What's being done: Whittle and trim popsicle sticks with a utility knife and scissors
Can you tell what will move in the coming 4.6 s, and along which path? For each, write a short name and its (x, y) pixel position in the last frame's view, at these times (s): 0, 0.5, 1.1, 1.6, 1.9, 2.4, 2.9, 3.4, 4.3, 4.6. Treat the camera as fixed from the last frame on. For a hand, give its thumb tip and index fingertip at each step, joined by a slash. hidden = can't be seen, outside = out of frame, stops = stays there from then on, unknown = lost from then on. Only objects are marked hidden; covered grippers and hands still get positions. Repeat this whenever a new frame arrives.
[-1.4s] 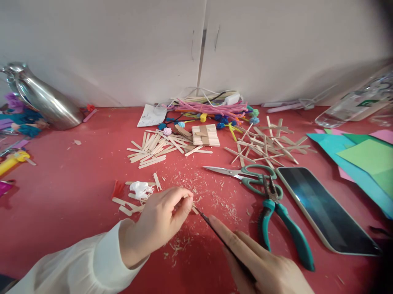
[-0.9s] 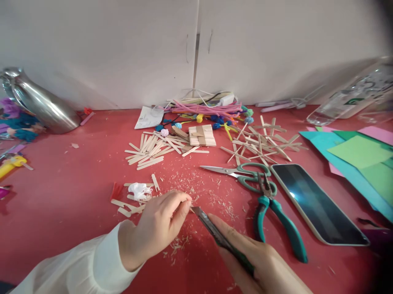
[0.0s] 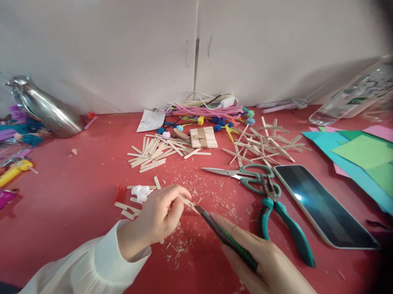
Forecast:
green and black utility knife: (225, 237) (224, 240) (223, 240) (224, 241) (223, 240) (221, 241) (221, 247) (223, 246) (223, 247) (225, 238)
wooden popsicle stick: (189, 204) (191, 205) (191, 205) (190, 208) (189, 206) (191, 209) (192, 213) (190, 211) (190, 213) (189, 208)
left hand: (180, 197)/(189, 200) (182, 200)/(194, 200) (184, 197)/(193, 183) (185, 196)/(192, 186) (185, 195)/(190, 184) (187, 198)/(190, 194) (188, 204)/(190, 203) (184, 202)/(187, 201) (185, 206)/(189, 207) (183, 200)/(190, 201)
right hand: (231, 245)/(206, 215) (234, 249)/(209, 215) (232, 249)/(208, 216) (232, 249)/(208, 215) (232, 249)/(206, 218) (231, 251)/(208, 217) (232, 257)/(207, 218) (232, 255)/(206, 219) (223, 249)/(205, 222) (226, 248)/(208, 216)

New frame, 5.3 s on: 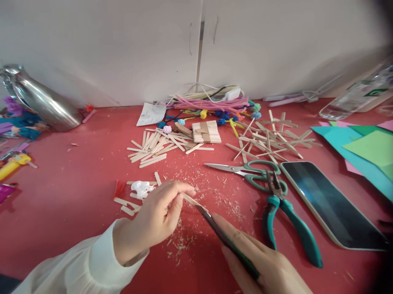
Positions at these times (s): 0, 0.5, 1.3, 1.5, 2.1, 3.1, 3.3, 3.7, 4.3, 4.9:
green and black utility knife: (227, 240) (226, 245) (224, 244) (224, 244) (224, 244) (210, 215) (229, 241) (224, 242) (222, 243) (308, 251)
wooden popsicle stick: (192, 201) (194, 202) (193, 209) (193, 207) (191, 204) (191, 206) (190, 205) (191, 208) (190, 206) (181, 201)
left hand: (180, 196)/(195, 193) (185, 195)/(191, 193) (191, 199)/(198, 195) (192, 200)/(198, 199) (190, 196)/(194, 195) (190, 195)/(194, 196) (189, 194)/(193, 195) (191, 197)/(195, 198) (189, 195)/(193, 196) (176, 188)/(178, 185)
right hand: (235, 252)/(212, 216) (231, 251)/(207, 218) (231, 253)/(208, 218) (231, 252)/(210, 216) (232, 250)/(209, 218) (241, 249)/(215, 215) (237, 248)/(210, 216) (235, 250)/(209, 216) (224, 253)/(205, 219) (271, 246)/(276, 234)

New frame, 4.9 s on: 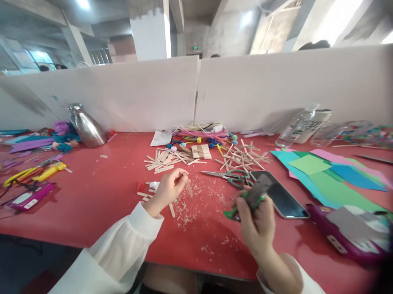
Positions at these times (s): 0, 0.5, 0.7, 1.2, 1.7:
green and black utility knife: (251, 198) (227, 192) (222, 189) (230, 185) hidden
wooden popsicle stick: (189, 187) (171, 194) (173, 195) (193, 198) (192, 200)
left hand: (186, 178)/(186, 178) (166, 184)/(167, 186) (168, 188)/(169, 188) (186, 187)/(185, 181) (184, 192)/(183, 193)
right hand: (236, 200)/(239, 195) (216, 200)/(215, 192) (215, 199)/(214, 190) (221, 197)/(221, 188) unknown

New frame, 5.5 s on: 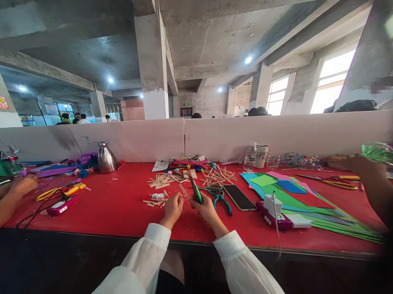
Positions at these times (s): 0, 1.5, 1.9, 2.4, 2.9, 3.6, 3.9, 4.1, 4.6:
green and black utility knife: hidden hidden (199, 203) (195, 207) (196, 207) (196, 209) stops

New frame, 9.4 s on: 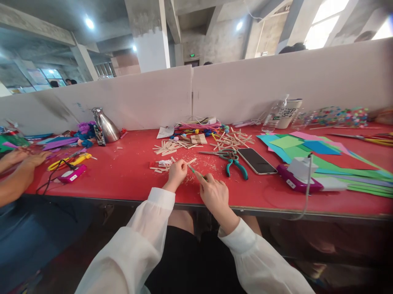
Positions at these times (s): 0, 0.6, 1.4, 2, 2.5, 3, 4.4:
right hand: (204, 184)/(196, 173) (204, 182)/(197, 172) (206, 184)/(200, 172) (204, 176)/(202, 167) stops

